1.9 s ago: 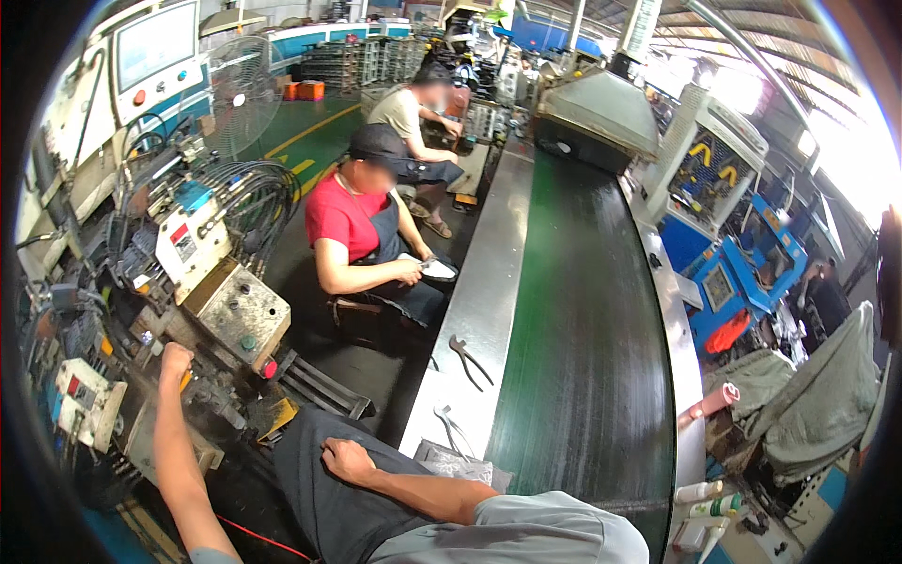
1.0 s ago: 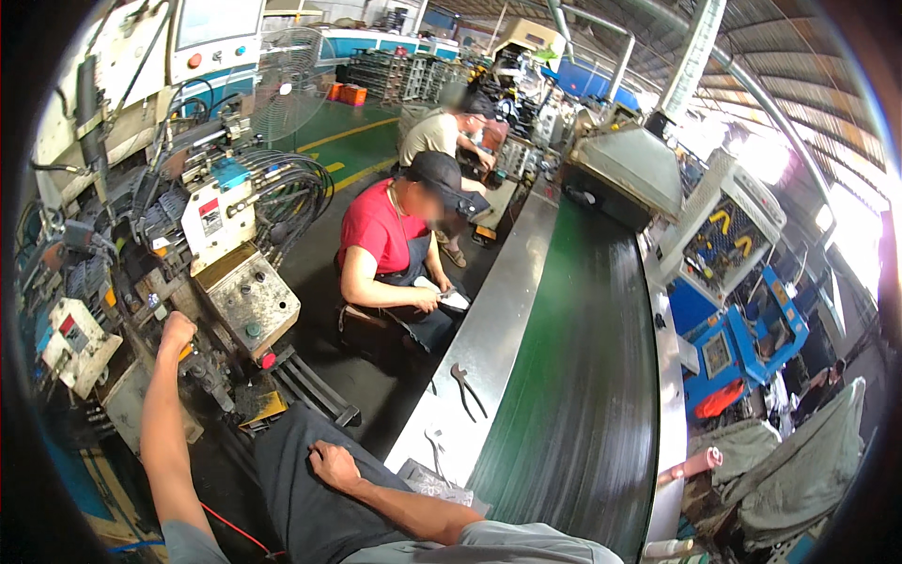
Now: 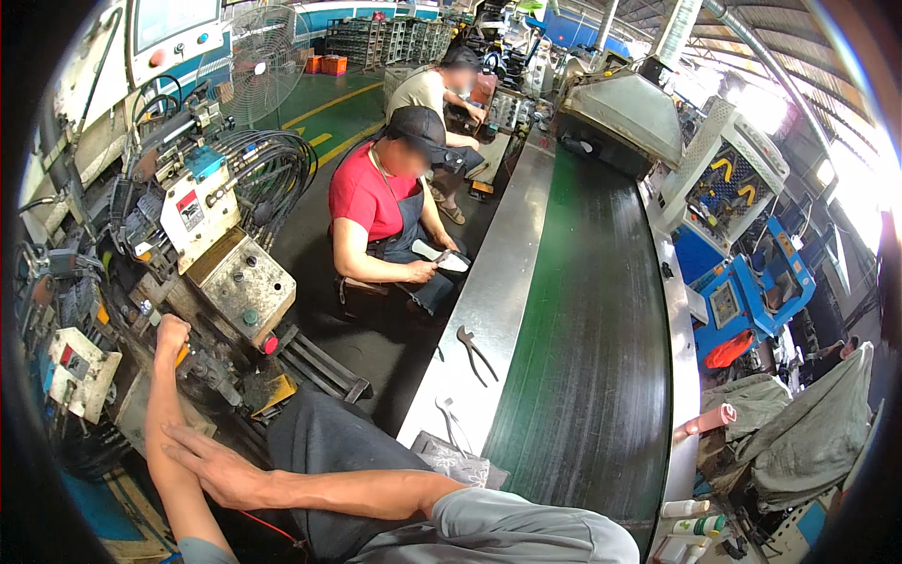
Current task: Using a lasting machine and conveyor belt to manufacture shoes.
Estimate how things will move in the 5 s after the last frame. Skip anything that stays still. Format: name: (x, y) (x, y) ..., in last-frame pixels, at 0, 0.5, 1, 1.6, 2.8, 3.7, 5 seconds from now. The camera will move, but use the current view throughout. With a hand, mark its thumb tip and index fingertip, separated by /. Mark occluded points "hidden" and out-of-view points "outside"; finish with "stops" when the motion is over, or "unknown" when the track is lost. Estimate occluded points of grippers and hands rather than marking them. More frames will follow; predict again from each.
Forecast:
black shoe with white insole: (443, 258) (443, 258) (443, 258) (443, 258) (443, 258) (443, 258) (397, 411)
left hand: (181, 328)/(180, 337) (190, 336)/(188, 336) (185, 337)/(184, 336) (181, 334)/(180, 336) (214, 404)/(215, 392) (275, 425)/(277, 437) (342, 357)/(339, 338)
right hand: (202, 476)/(168, 449) (213, 460)/(190, 448) (209, 462)/(191, 453) (217, 482)/(191, 466) (234, 413)/(221, 410) (318, 423)/(309, 412) (403, 440)/(415, 402)

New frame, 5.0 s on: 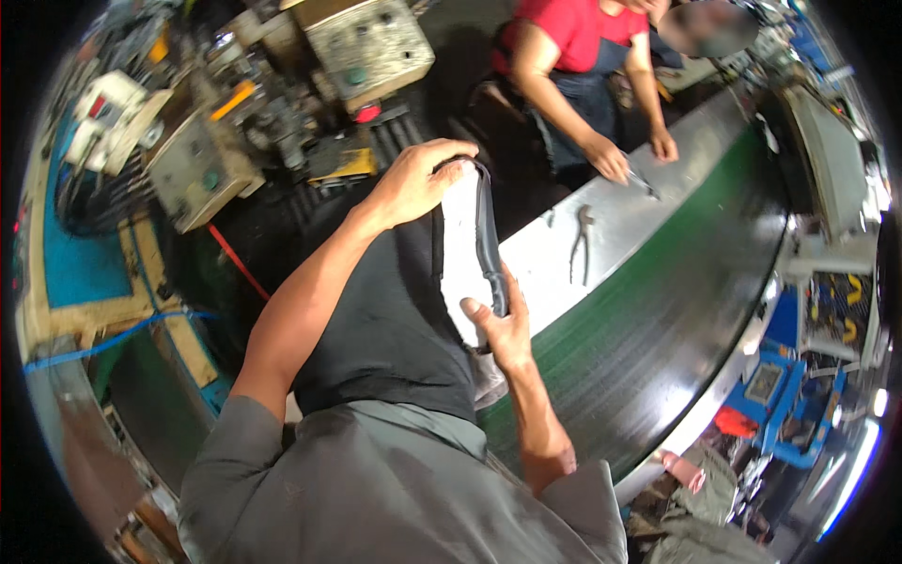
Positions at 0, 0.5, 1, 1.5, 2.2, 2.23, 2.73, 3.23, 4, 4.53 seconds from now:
black shoe with white insole: (471, 254) (334, 330) (363, 310) (379, 303) (355, 312) (353, 314) (144, 148) (148, 92) (155, 83) (180, 19)
left hand: (459, 168)/(469, 143) (347, 238)/(348, 220) (362, 250)/(361, 216) (373, 244)/(368, 212) (343, 226)/(347, 210) (341, 230)/(344, 214) (304, 253)/(294, 234) (289, 251)/(279, 235) (297, 254)/(287, 237) (293, 235)/(279, 213)
right hand: (466, 302)/(502, 262) (350, 283)/(375, 224) (370, 265)/(399, 220) (414, 244)/(406, 237) (398, 363)/(367, 335) (397, 365)/(366, 338) (232, 205)/(185, 165) (196, 137)/(170, 104) (206, 127)/(178, 95) (189, 51)/(177, 23)

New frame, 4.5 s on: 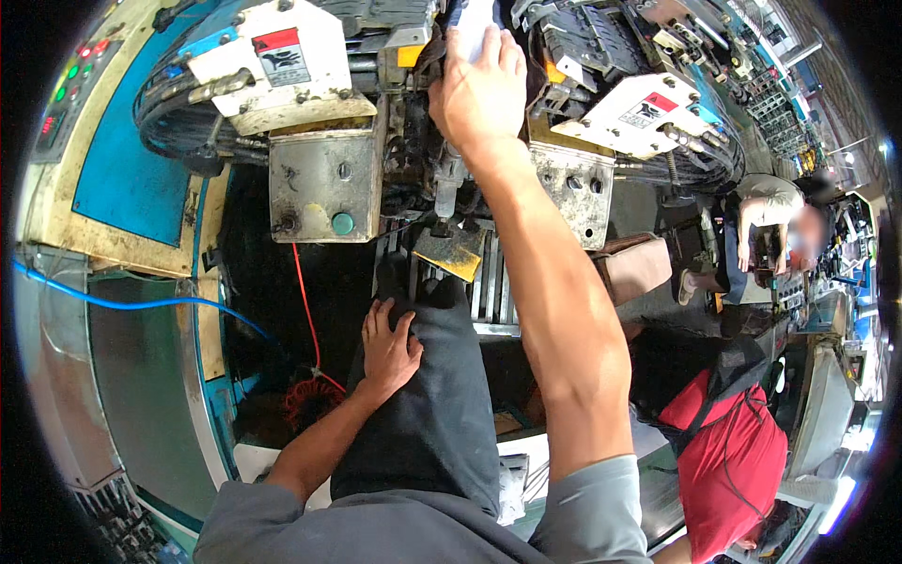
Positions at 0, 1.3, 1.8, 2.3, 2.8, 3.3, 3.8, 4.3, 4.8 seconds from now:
black shoe with white insole: (475, 35) (511, 65) stops
left hand: (411, 342)/(409, 315) (294, 258)/(296, 239) (205, 137)/(207, 117) (208, 138)/(212, 120) (205, 140)/(211, 124) (209, 142)/(209, 122) (202, 130)/(201, 108) (194, 136)/(187, 107) (382, 102)/(383, 96)
right hand: (442, 79)/(457, 28) (462, 361)/(480, 341) (460, 347)/(476, 330) (465, 347)/(481, 331) (464, 348)/(479, 332) (463, 348)/(478, 331) (464, 342)/(480, 325) (471, 354)/(487, 335) (474, 356)/(489, 336)

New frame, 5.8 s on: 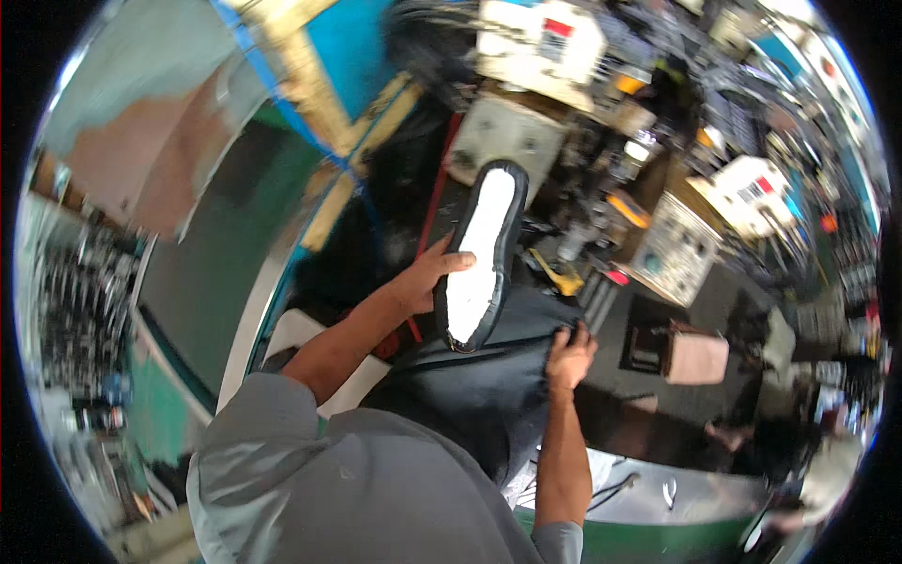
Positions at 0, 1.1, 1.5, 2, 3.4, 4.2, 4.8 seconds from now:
black shoe with white insole: (479, 254) (253, 165) (253, 165) hidden hidden hidden hidden
clear drinking bottle: hidden hidden hidden hidden (617, 61) (684, 303) (687, 372)
dark round bottle lid: hidden hidden hidden hidden (607, 22) (726, 273) (725, 353)
left hand: (468, 254)/(478, 240) (445, 384)/(454, 372) (452, 273)/(464, 267) outside (618, 88)/(624, 57) (717, 306)/(748, 274) (708, 385)/(744, 350)
right hand: (564, 330)/(582, 322) (537, 385)/(554, 380) (529, 408)/(535, 413) (546, 336)/(543, 342) (596, 97)/(670, 72) (633, 296)/(681, 314) (648, 358)/(687, 361)

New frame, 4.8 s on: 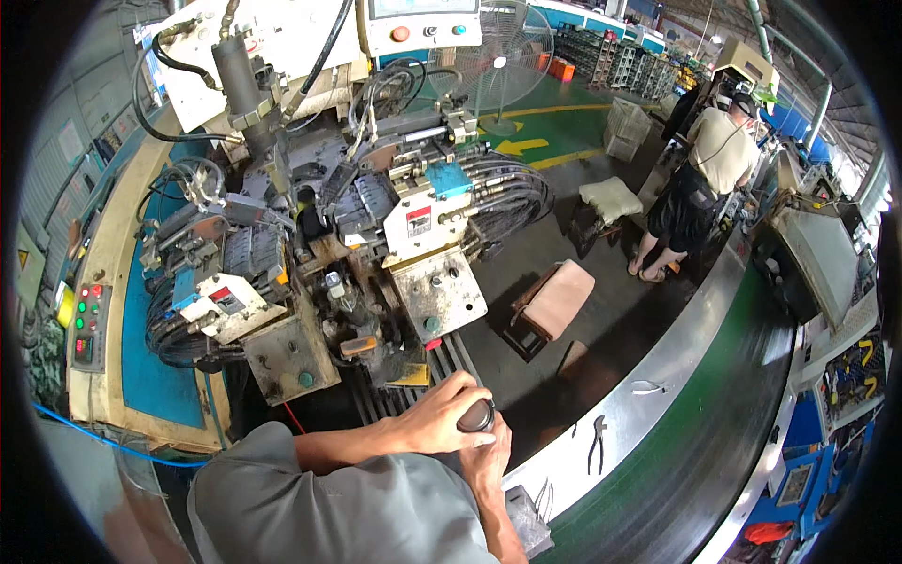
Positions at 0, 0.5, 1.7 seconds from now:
clear drinking bottle: (479, 431) (542, 380) (748, 335)
dark round bottle lid: (475, 415) (396, 285) (380, 286)
left hand: (485, 440)/(490, 395) (408, 292)/(399, 267) (387, 292)/(379, 272)
right hand: (463, 434)/(490, 408) (521, 390)/(565, 361) (679, 276)/(845, 257)

